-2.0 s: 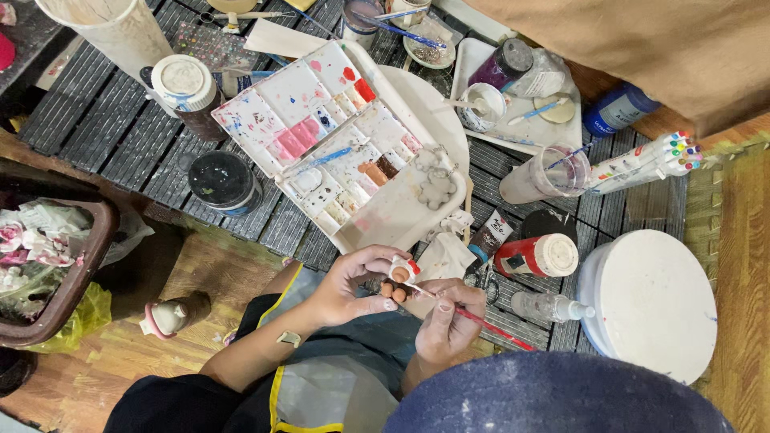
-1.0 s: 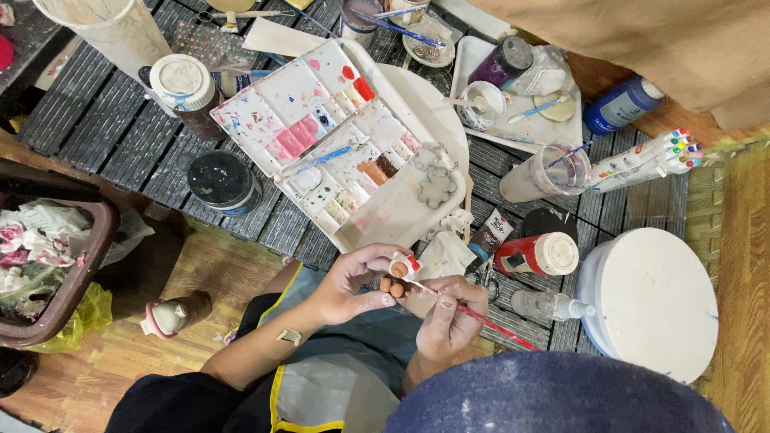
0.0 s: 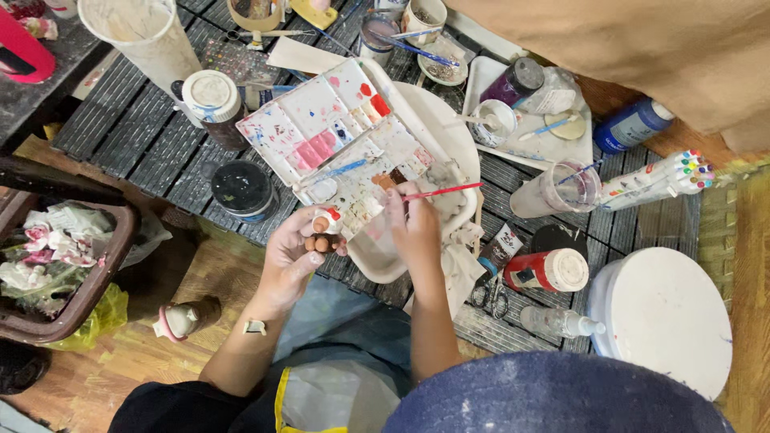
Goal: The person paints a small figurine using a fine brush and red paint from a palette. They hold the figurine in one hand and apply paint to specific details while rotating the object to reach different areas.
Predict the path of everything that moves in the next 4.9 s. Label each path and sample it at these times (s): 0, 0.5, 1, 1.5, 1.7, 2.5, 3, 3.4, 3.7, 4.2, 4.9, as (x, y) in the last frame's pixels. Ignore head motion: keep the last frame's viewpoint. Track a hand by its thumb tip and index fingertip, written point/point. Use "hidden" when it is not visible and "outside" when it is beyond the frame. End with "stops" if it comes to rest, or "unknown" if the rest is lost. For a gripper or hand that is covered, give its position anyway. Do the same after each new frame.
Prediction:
small brown and white figurine with red bow: (322, 231) (339, 239) (392, 270) (394, 272) (394, 274) (398, 278) (397, 277) (398, 276) (397, 277) (389, 273) (262, 224)
fine red paintbrush: (433, 192) (443, 220) (483, 312) (484, 314) (483, 316) (490, 314) (492, 315) (492, 311) (493, 311) (497, 311) (426, 220)
left hand: (322, 258)/(328, 212) (339, 266)/(344, 220) (382, 292)/(400, 254) (388, 298)/(401, 253) (391, 300)/(401, 253) (395, 306)/(397, 253) (396, 306)/(397, 254) (395, 305)/(397, 252) (394, 305)/(397, 256) (380, 301)/(396, 257) (248, 251)/(273, 208)
right hand: (395, 192)/(394, 195) (406, 202)/(403, 202) (443, 286)/(447, 286) (440, 289)/(447, 288) (444, 295)/(450, 290) (437, 290)/(446, 286) (438, 288)/(446, 285) (443, 287)/(449, 285) (445, 286)/(450, 285) (453, 285)/(458, 284) (387, 208)/(392, 207)

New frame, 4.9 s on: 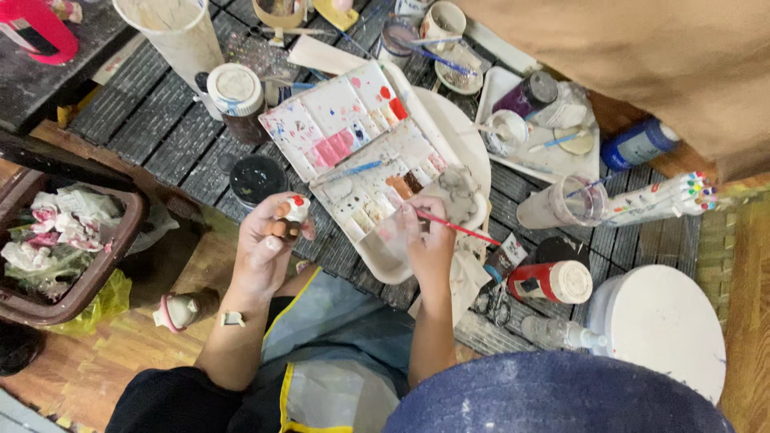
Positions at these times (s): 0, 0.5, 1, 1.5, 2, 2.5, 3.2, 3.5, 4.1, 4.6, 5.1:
small brown and white figurine with red bow: (289, 216) (301, 222) (374, 266) (402, 281) (405, 274) (408, 276) (408, 276) (408, 276) (404, 274) (399, 262) (401, 265)
fine red paintbrush: (445, 224) (435, 242) (481, 296) (495, 316) (501, 311) (499, 307) (497, 306) (498, 306) (506, 311) stops
left hand: (276, 242)/(300, 202) (303, 248)/(306, 205) (363, 291)/(384, 251) (397, 308)/(408, 260) (403, 302)/(416, 255) (405, 302)/(418, 258) (406, 303)/(419, 258) (407, 304)/(420, 260) (403, 301)/(415, 259) (400, 284)/(402, 237) (400, 290)/(404, 242)
right hand: (407, 210)/(411, 209) (398, 221)/(401, 216) (445, 273)/(446, 274) (462, 295)/(460, 291) (464, 290)/(462, 288) (461, 290)/(460, 285) (460, 289)/(459, 285) (460, 289)/(459, 284) (458, 285)/(461, 283) (471, 278)/(476, 275) (469, 276)/(473, 276)

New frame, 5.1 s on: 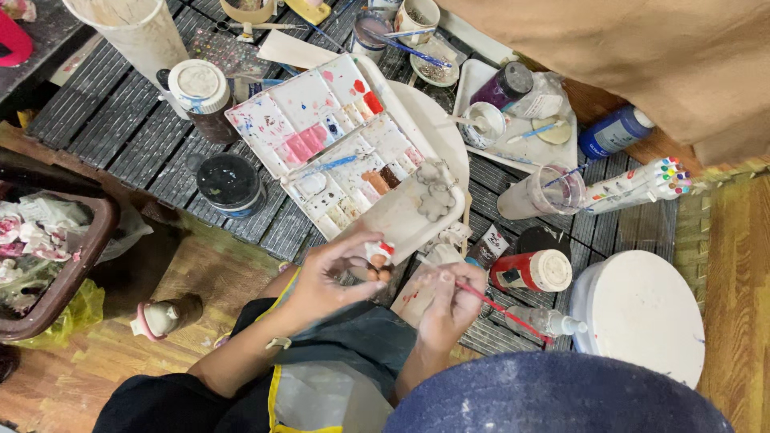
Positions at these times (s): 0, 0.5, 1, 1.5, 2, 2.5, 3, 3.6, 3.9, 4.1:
small brown and white figurine with red bow: (378, 262) (332, 233) (294, 217) (350, 247) (385, 270) (365, 250) (372, 260) (390, 276) (393, 281) (394, 282)
fine red paintbrush: (485, 300) (443, 300) (461, 289) (474, 320) (455, 324) (425, 331) (419, 331) (435, 345) stops
white paint-stained tissue: (419, 289) (419, 289) (440, 291) (442, 305) (411, 314) (438, 272) (448, 263) (439, 271) (441, 272) (433, 273)
left hand: (377, 288)/(380, 239) (340, 258)/(327, 208) (308, 236)/(287, 192) (354, 271)/(348, 220) (386, 291)/(386, 246) (366, 272)/(361, 226) (375, 283)/(374, 234) (384, 297)/(389, 252) (386, 300)/(394, 257) (388, 301)/(395, 259)
right hand: (447, 271)/(451, 271) (440, 254)/(439, 237) (450, 254)/(474, 264) (458, 278)/(488, 286) (440, 279)/(465, 290) (425, 281)/(436, 276) (409, 283)/(426, 291) (413, 298)/(438, 318) (410, 299)/(436, 321) (411, 300)/(434, 326)

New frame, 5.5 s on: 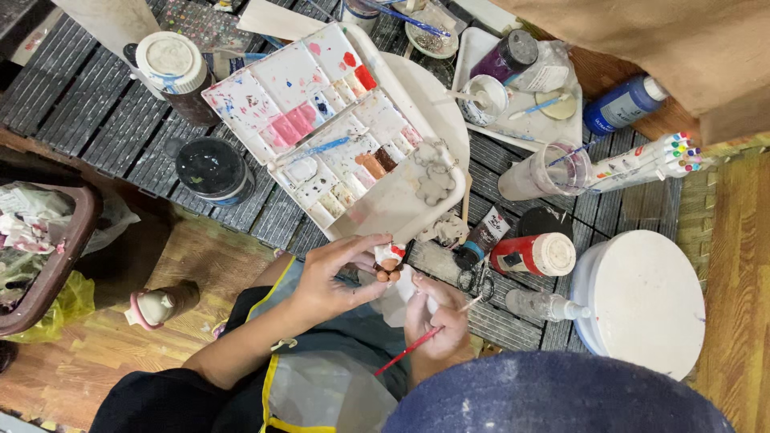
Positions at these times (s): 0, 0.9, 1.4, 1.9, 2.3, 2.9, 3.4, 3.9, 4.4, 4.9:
fine red paintbrush: (427, 337) (423, 324) stops
white paint-stained tissue: (397, 298) (399, 296) (401, 294) (418, 292) stops
right hand: (419, 285)/(436, 310) (413, 281)/(429, 303) (408, 276)/(425, 300) (403, 276)/(432, 296) (405, 275)/(426, 296) stops

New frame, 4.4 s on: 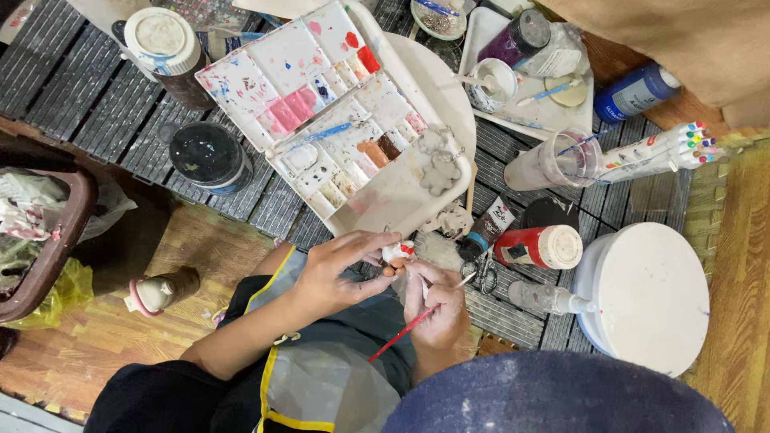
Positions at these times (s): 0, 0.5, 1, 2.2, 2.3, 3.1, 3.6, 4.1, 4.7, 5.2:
small brown and white figurine with red bow: (397, 257) (396, 257) (383, 247) (392, 266) stops
fine red paintbrush: (421, 318) (422, 318) (484, 305) (483, 290) (485, 293) (483, 291) (484, 291) (485, 291) (492, 297) (492, 298)
white paint-stained tissue: (421, 287) (422, 288) (455, 275) (490, 307) stops
left hand: (393, 276)/(394, 235) (393, 277)/(394, 235) (382, 273)/(383, 223) (382, 294)/(400, 243) (383, 294)/(400, 242) (387, 295)/(405, 245) (387, 295)/(405, 245) (386, 294)/(404, 244) (385, 294)/(403, 243) (392, 294)/(404, 243)
right hand: (411, 270)/(429, 295) (412, 272)/(430, 296) (490, 265)/(498, 289) (445, 280)/(442, 279) (444, 279)/(441, 278) (437, 277)/(441, 275) (438, 276)/(442, 273) (440, 275)/(441, 274) (448, 276)/(450, 276) (440, 279)/(446, 277)

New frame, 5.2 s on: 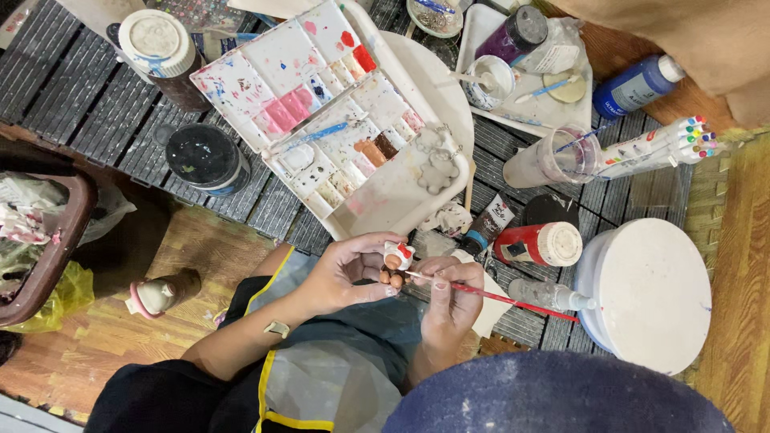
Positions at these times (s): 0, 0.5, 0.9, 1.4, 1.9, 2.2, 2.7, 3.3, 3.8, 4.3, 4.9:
small brown and white figurine with red bow: (395, 265) (397, 266) (398, 268) (397, 269) (397, 268) (397, 268) (389, 259) (325, 211) (279, 203) (328, 227) (384, 264)
fine red paintbrush: (491, 296) (496, 307) (495, 308) (495, 307) (495, 306) (498, 306) (504, 294) (463, 237) (429, 196) (464, 273) (442, 311)
left hand: (390, 293)/(402, 241) (392, 296)/(405, 243) (392, 296)/(404, 241) (394, 296)/(405, 242) (394, 296)/(405, 241) (394, 297)/(405, 241) (385, 287)/(391, 235) (328, 240)/(315, 184) (292, 230)/(271, 179) (311, 239)/(352, 217) (363, 279)/(400, 253)
right hand: (438, 277)/(444, 275) (434, 282)/(443, 280) (433, 282)/(441, 278) (431, 282)/(441, 277) (433, 281)/(442, 277) (438, 280)/(446, 275) (464, 266)/(469, 263) (426, 221)/(429, 220) (389, 186)/(395, 184) (421, 239)/(427, 234) (441, 308)/(441, 289)

